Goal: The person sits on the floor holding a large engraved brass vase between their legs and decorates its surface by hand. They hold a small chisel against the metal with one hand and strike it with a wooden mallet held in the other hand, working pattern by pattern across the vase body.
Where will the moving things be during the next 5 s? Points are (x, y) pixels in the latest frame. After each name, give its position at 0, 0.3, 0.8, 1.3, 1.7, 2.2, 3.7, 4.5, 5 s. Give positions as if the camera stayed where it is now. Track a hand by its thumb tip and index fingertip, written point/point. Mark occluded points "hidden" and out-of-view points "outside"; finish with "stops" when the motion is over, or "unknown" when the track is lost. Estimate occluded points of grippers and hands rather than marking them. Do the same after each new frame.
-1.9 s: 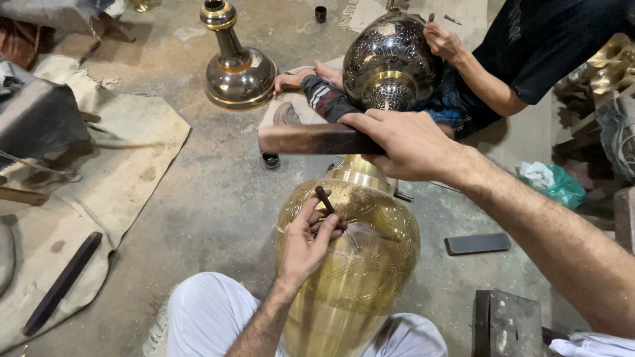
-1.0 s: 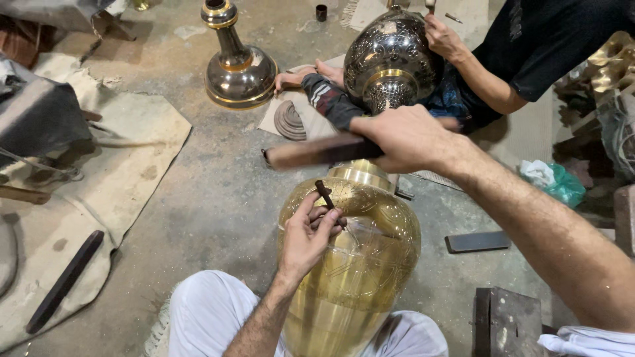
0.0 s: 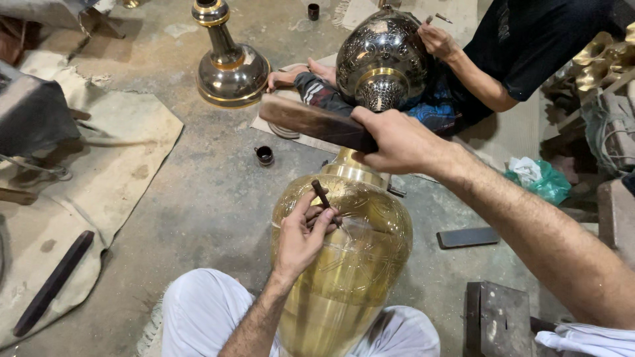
dark wooden mallet stick: (342, 130) (354, 153) (354, 146) (359, 162) (354, 147) (355, 135) (367, 155) (388, 188) (405, 190)
small metal chisel: (323, 197) (325, 199) (329, 203) (330, 204) (330, 206) (326, 200) (332, 213) (330, 234) (317, 212)
left hand: (332, 209)/(326, 184) (334, 211)/(327, 188) (336, 215)/(332, 192) (337, 218)/(332, 196) (335, 217)/(329, 191) (335, 208)/(329, 181) (339, 222)/(336, 197) (342, 230)/(344, 214) (325, 222)/(323, 199)
right hand: (361, 162)/(356, 134) (372, 161)/(364, 141) (377, 165)/(368, 143) (380, 168)/(372, 148) (369, 178)/(364, 142) (377, 164)/(370, 138) (388, 179)/(385, 149) (408, 186)/(394, 167) (423, 211)/(423, 189)

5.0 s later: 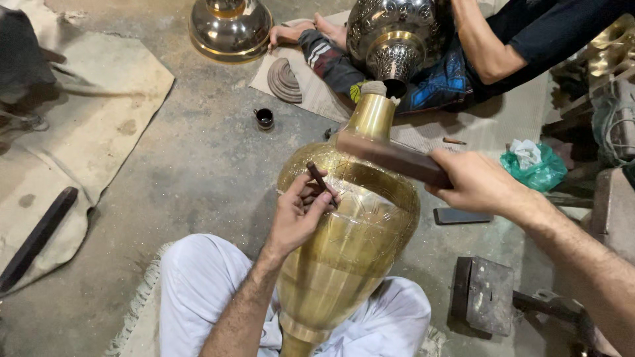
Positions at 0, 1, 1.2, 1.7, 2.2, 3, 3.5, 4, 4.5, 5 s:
dark wooden mallet stick: (412, 165) (336, 163) (316, 163) (314, 170) (284, 166) (317, 173) (281, 149) (300, 167) (313, 180) (292, 167)
small metal chisel: (320, 181) (320, 202) (313, 199) (314, 206) (311, 206) (318, 206) (315, 206) (316, 207) (320, 210) (316, 212)
left hand: (329, 193)/(328, 169) (324, 211)/(317, 196) (325, 212)/(318, 196) (326, 213)/(319, 202) (324, 213)/(316, 204) (327, 212)/(319, 202) (327, 214)/(319, 201) (328, 215)/(318, 201) (330, 216)/(320, 202) (328, 218)/(314, 202)
right hand: (428, 188)/(430, 166) (360, 152)/(347, 139) (339, 157)/(337, 142) (332, 160)/(326, 147) (311, 160)/(312, 145) (323, 164)/(324, 149) (323, 146)/(310, 126) (333, 157)/(320, 144) (329, 167)/(325, 155) (335, 164)/(325, 145)

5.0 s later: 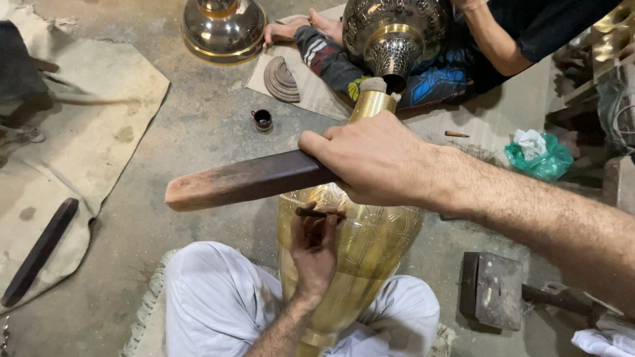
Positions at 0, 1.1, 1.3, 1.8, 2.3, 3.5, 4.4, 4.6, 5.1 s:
dark wooden mallet stick: (293, 171) (291, 174) (293, 173) (287, 176) (295, 178) (321, 186) (324, 189) (318, 189) (343, 184)
right hand: (337, 166)/(325, 147) (328, 166)/(324, 149) (322, 165)/(320, 149) (327, 167)/(317, 152) (328, 172)/(324, 157) (333, 173)/(330, 158) (339, 178)/(336, 161) (346, 178)/(336, 160) (363, 176)/(359, 154)

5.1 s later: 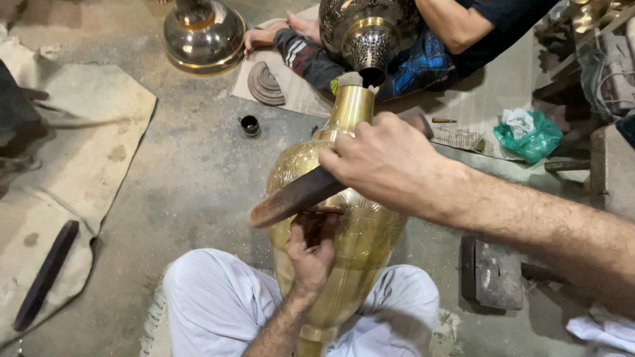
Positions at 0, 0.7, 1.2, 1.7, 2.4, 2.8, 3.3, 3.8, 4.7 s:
dark wooden mallet stick: (327, 180) (434, 216) (405, 147) (386, 136) (488, 242) (430, 208) (425, 173) (382, 156) (331, 179)
small metal chisel: (319, 209) (292, 180) (307, 192) (265, 186) (297, 192) (338, 173) (354, 193) (330, 195) (313, 209)
large engraved brass vase: (336, 224) (339, 218) (336, 213) (337, 214) (337, 217) (334, 215) (331, 210) (334, 214) (335, 219)
left hand: (327, 223)/(314, 206) (299, 194)/(295, 176) (319, 199)/(310, 188) (279, 193)/(270, 176) (304, 206)/(301, 184) (335, 192)/(342, 168) (342, 209)/(355, 189) (330, 211)/(333, 195) (325, 213)/(317, 202)
right hand: (347, 171)/(340, 150) (433, 244)/(442, 219) (420, 154)/(406, 123) (414, 151)/(388, 109) (462, 265)/(477, 236) (438, 241)/(448, 202) (432, 212)/(435, 148) (419, 200)/(391, 133) (340, 196)/(294, 155)

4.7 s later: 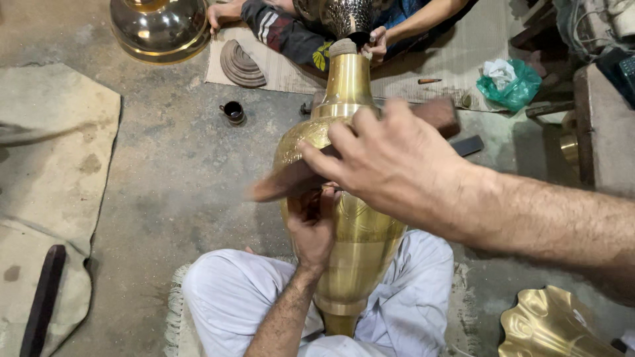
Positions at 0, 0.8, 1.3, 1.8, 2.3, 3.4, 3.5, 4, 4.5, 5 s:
dark wooden mallet stick: (342, 157) (490, 213) (479, 261) (511, 285) (533, 343) (413, 209) (416, 197) (443, 151) (449, 179) (417, 172)
small metal chisel: (317, 190) (259, 223) (299, 244) (395, 283) (356, 260) (336, 192) (346, 184) (342, 193) (338, 210) (342, 194)
left hand: (330, 192)/(320, 182) (272, 223)/(257, 214) (312, 252)/(302, 242) (397, 292)/(400, 281) (359, 273)/(362, 259) (345, 203)/(343, 186) (351, 196)/(348, 177) (348, 207)/(345, 184) (346, 211)/(344, 197) (345, 207)/(340, 188)
right hand: (354, 173)/(301, 138) (470, 237)/(489, 207) (458, 266)/(468, 249) (485, 285)/(500, 272) (499, 321)/(511, 317) (402, 242)/(428, 206) (409, 230)/(434, 192) (445, 183)/(481, 140) (436, 181)/(405, 155) (430, 183)/(416, 147)

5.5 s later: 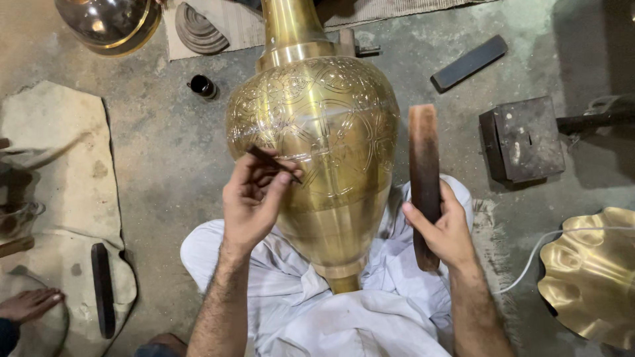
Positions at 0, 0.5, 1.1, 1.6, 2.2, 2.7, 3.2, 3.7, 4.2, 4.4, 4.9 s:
dark wooden mallet stick: (425, 186) (421, 190) (410, 180) (415, 147) (413, 147) (424, 170) (407, 181) (420, 181) (423, 179) (429, 179) (399, 174)
small metal chisel: (274, 164) (316, 160) (320, 142) (339, 142) (353, 150) (358, 158) (354, 162) (356, 163) (356, 164) (357, 165) (350, 161)
left hand: (284, 176)/(275, 153) (316, 180)/(317, 153) (323, 165)/(320, 135) (332, 163)/(340, 131) (332, 168)/(353, 145) (330, 172)/(358, 147) (338, 173)/(354, 156) (335, 175)/(355, 158) (334, 175)/(356, 159) (337, 174)/(355, 159) (331, 173)/(352, 155)
right hand: (403, 206)/(414, 179) (406, 234)/(420, 200) (404, 230)/(428, 178) (420, 204)/(445, 152) (417, 208)/(448, 161) (409, 230)/(438, 192) (409, 237)/(443, 202) (407, 236)/(446, 200) (399, 238)/(435, 205) (401, 236)/(439, 201) (405, 232)/(437, 195)

